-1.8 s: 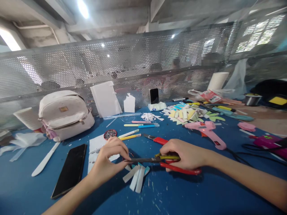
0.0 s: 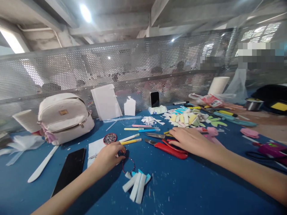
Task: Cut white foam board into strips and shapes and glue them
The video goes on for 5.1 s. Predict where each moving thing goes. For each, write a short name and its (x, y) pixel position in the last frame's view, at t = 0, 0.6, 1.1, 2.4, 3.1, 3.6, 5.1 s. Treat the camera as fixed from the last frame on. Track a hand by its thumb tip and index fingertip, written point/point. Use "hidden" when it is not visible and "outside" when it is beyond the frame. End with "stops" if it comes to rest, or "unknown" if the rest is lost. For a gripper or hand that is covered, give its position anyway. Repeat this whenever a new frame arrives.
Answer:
red utility knife: (168, 149) (161, 147) (168, 154) stops
left hand: (125, 155)/(124, 152) (130, 154)/(127, 154) (133, 151)/(130, 149) (126, 156)/(124, 148) (127, 160)/(127, 151) (132, 163)/(129, 147) (130, 158)/(128, 159)
right hand: (171, 139)/(172, 138) (158, 147)/(159, 146) (152, 136)/(156, 145) (130, 155)/(130, 156) (131, 156)/(130, 158) (129, 154)/(130, 157) (132, 155)/(132, 157)

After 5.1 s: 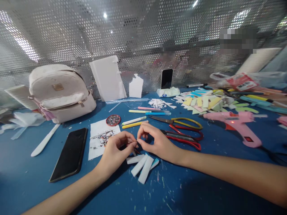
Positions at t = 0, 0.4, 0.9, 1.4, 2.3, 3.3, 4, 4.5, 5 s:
white and blue foam strip ornament on red string: (143, 165) (143, 165) (143, 165) (144, 165) (143, 166) (140, 132) (185, 107) (212, 97) (208, 99)
left hand: (138, 143)/(136, 143) (137, 143)/(136, 143) (138, 143)/(136, 144) (137, 144)/(136, 144) (134, 137)/(133, 139) (118, 79)/(139, 53) (195, 41)/(228, 12) (250, 48)/(246, 52) (242, 61)/(236, 62)
right hand: (140, 139)/(141, 142) (140, 139)/(142, 142) (140, 140)/(141, 143) (140, 141)/(142, 143) (136, 140)/(135, 139) (154, 123)/(132, 138) (137, 156)/(131, 157) (138, 156)/(128, 157) (140, 159)/(133, 164)

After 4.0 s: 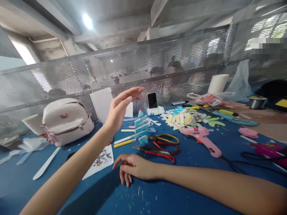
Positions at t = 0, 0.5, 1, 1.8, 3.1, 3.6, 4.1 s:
red utility knife: (157, 153) (157, 153) (157, 153) (157, 153) (157, 153) (147, 150) (153, 147)
white and blue foam strip ornament on red string: (142, 128) (179, 116) (179, 117) (177, 116) stops
small white foam board: (129, 110) (129, 110) (129, 110) (129, 110) (134, 123) (127, 154) (118, 189)
left hand: (134, 98)/(142, 88) (185, 87)/(187, 87) (187, 92)/(187, 92) (114, 110)/(114, 108) (120, 123)/(128, 121) unknown
right hand: (119, 169)/(114, 170) (122, 169)/(113, 171) (123, 172)/(117, 177) (122, 174)/(114, 178) (119, 177)/(114, 180) (146, 155)/(147, 149) (157, 147)/(154, 146)

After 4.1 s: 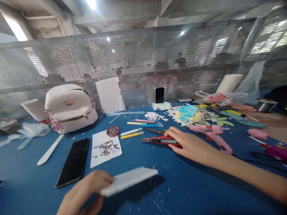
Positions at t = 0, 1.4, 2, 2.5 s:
red utility knife: (164, 142) (182, 151) (192, 152) (188, 153)
small white foam board: (130, 180) (147, 185) (152, 180) (151, 181)
left hand: (105, 190)/(111, 184) (118, 172)/(127, 155) (126, 162)/(140, 154) (128, 166)/(136, 164)
right hand: (170, 143)/(166, 141) (164, 151)/(159, 146) (171, 144)/(162, 144) (167, 148)/(162, 149)

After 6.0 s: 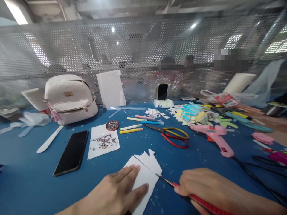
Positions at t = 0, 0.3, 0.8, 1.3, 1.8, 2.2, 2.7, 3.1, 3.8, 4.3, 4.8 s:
red utility knife: (200, 202) (210, 211) (217, 198) (196, 161) (195, 172) (181, 162) (181, 178) (173, 189) (172, 189) (171, 184) (201, 160)
small white foam board: (143, 182) (143, 184) (140, 184) (136, 185) (144, 180) (156, 177) (156, 178) (153, 178) (153, 178) (154, 178) (157, 178)
left hand: (139, 208)/(146, 183) outside/(147, 185) outside/(146, 183) (112, 187)/(124, 156) (123, 186)/(140, 172) (145, 213)/(156, 201) (140, 205)/(150, 187) (138, 204)/(147, 187) (140, 202)/(148, 188) (138, 200)/(148, 188) (139, 204)/(148, 188)
right hand: (188, 196)/(179, 200) (201, 203)/(188, 210) (194, 186)/(180, 184) (176, 157)/(171, 158) (172, 167)/(164, 161) (165, 160)/(157, 155) (165, 172)/(154, 167) (159, 181)/(151, 178) (158, 179)/(153, 179) (160, 177)/(153, 178) (174, 149)/(174, 154)

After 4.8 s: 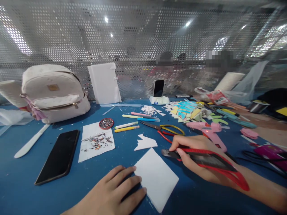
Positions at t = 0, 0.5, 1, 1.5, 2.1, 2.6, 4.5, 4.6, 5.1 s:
red utility knife: (204, 161) (206, 175) (195, 169) (201, 166) (172, 166) (172, 175) hidden (236, 209) (242, 203)
small white foam board: (155, 179) (139, 188) (138, 186) (139, 181) (141, 181) (140, 182) (139, 189) (142, 195) (140, 194)
narrow white foam strip: hidden hidden hidden hidden hidden hidden (156, 168) (156, 168) (159, 151)
left hand: (137, 209)/(147, 190) outside/(139, 173) (129, 206)/(138, 198) (123, 188)/(126, 187) (134, 211)/(143, 187) (137, 214)/(143, 184) outside/(144, 186) (141, 202)/(145, 179) (145, 151)/(147, 150)
right hand: (175, 149)/(174, 154) (172, 171)/(172, 178) (170, 163)/(162, 164) (174, 160)/(169, 166) (153, 164)/(146, 156) (155, 166)/(149, 167) unknown

